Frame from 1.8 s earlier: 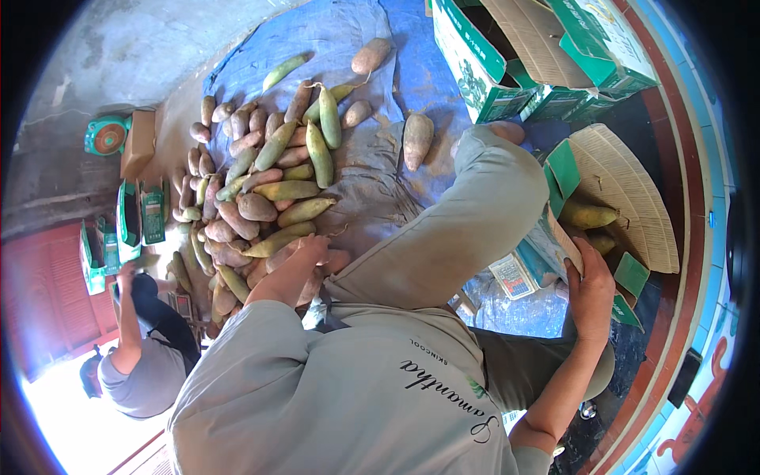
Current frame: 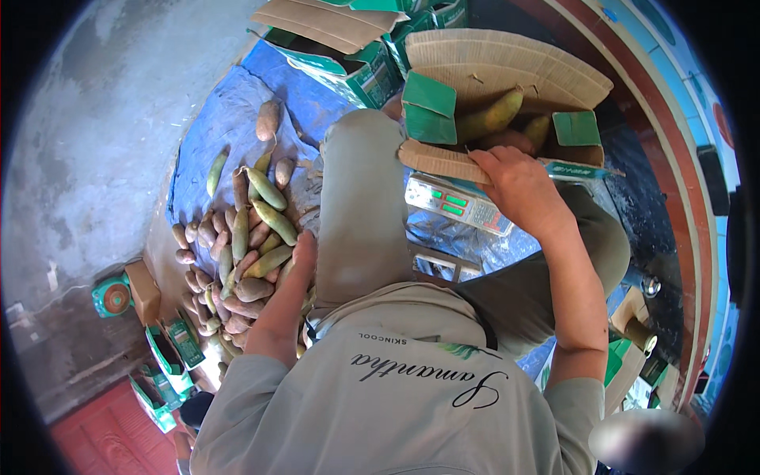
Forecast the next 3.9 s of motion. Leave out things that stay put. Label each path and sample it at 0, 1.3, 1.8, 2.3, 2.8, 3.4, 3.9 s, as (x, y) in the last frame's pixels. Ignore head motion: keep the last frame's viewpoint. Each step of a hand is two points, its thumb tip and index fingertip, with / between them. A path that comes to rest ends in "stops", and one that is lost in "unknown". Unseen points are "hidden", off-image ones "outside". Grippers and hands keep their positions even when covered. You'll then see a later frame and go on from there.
long reddish-brown tuber: hidden (364, 76) hidden hidden hidden (494, 165) (494, 165)
left hand: (319, 241)/(313, 233) (342, 94)/(312, 65) (510, 141)/(531, 115) (458, 94)/(464, 67) (423, 56)/(415, 50) (431, 52)/(421, 50) (429, 50)/(420, 49)

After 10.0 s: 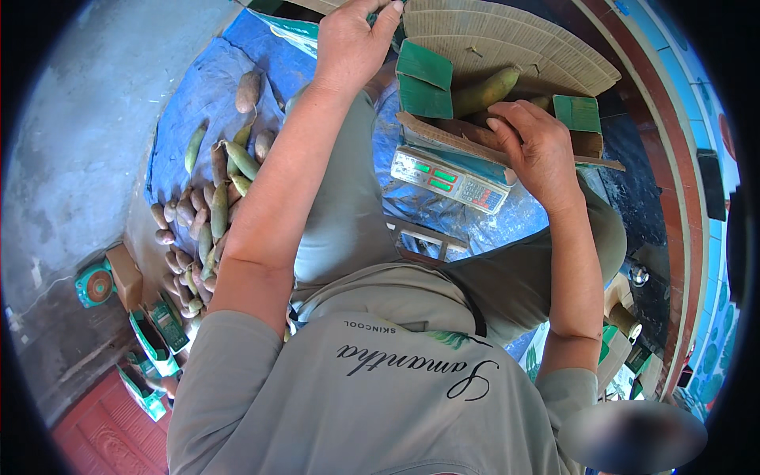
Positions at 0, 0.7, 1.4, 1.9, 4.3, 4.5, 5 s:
left hand: (400, 8)/(385, 13) (399, 8)/(385, 14) (398, 8)/(384, 15) (399, 7)/(383, 17) (403, 7)/(391, 14) (402, 7)/(391, 12) (262, 41)/(269, 45)

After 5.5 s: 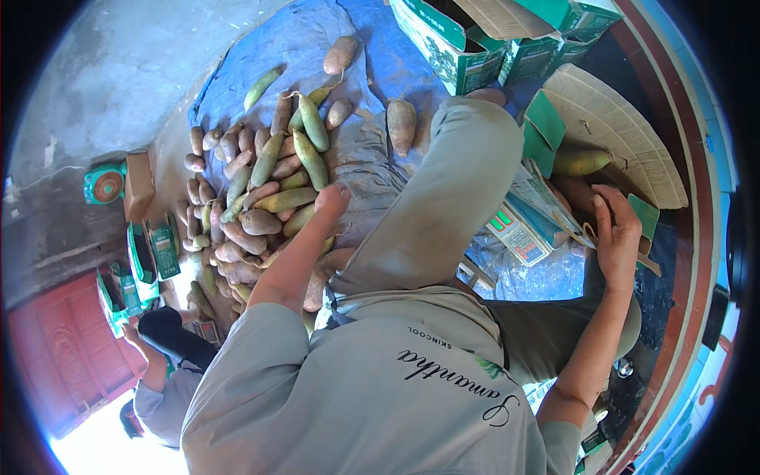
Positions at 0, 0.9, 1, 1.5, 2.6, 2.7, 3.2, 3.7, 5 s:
left hand: (351, 190)/(347, 191) (347, 278)/(352, 254) (350, 276)/(357, 254) (364, 273)/(368, 257) (349, 182)/(346, 175) (351, 181)/(348, 173) (354, 176)/(349, 167) (346, 176)/(340, 166) (346, 183)/(337, 171)
right hand: (601, 199)/(601, 190) (618, 196)/(612, 186) (619, 195)/(614, 186) (609, 209)/(604, 203) (559, 226)/(566, 219) (559, 225)/(567, 219) unknown

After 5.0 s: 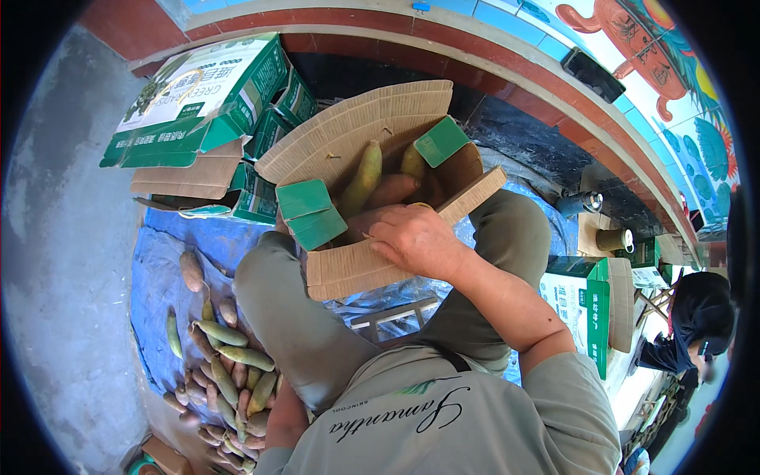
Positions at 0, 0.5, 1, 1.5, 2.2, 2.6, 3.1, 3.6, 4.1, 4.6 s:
plump brown tuber: hidden hidden hidden hidden (193, 274) (355, 193) (367, 207) (373, 229) stops
left hand: (282, 348)/(270, 345) (285, 347)/(272, 344) (285, 344)/(271, 341) (278, 339)/(263, 337) (207, 305)/(173, 289) (339, 222)/(317, 171) (347, 217)/(340, 191) (294, 216)/(287, 198) (272, 218)/(262, 204) (276, 215)/(267, 204)
right hand: (378, 247)/(388, 239) (380, 247)/(382, 236) (377, 246)/(387, 238) (377, 247)/(386, 238) (392, 274)/(390, 255) (392, 278)/(391, 259) (392, 278)/(390, 257) (391, 267)/(388, 249) (397, 234)/(397, 221) (405, 212)/(409, 205)

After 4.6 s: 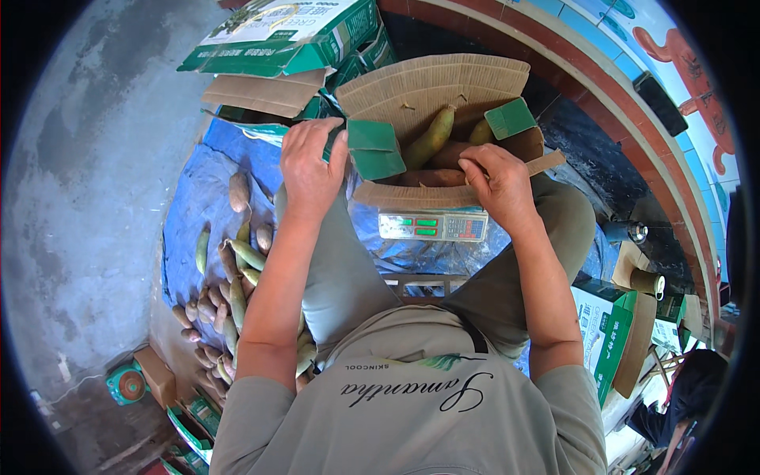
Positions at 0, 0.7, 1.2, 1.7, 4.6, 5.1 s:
right hand: (466, 166)/(471, 160) (471, 165)/(475, 160) (469, 168)/(474, 163) (468, 171)/(474, 165) (477, 165)/(481, 163) (494, 157)/(491, 159)

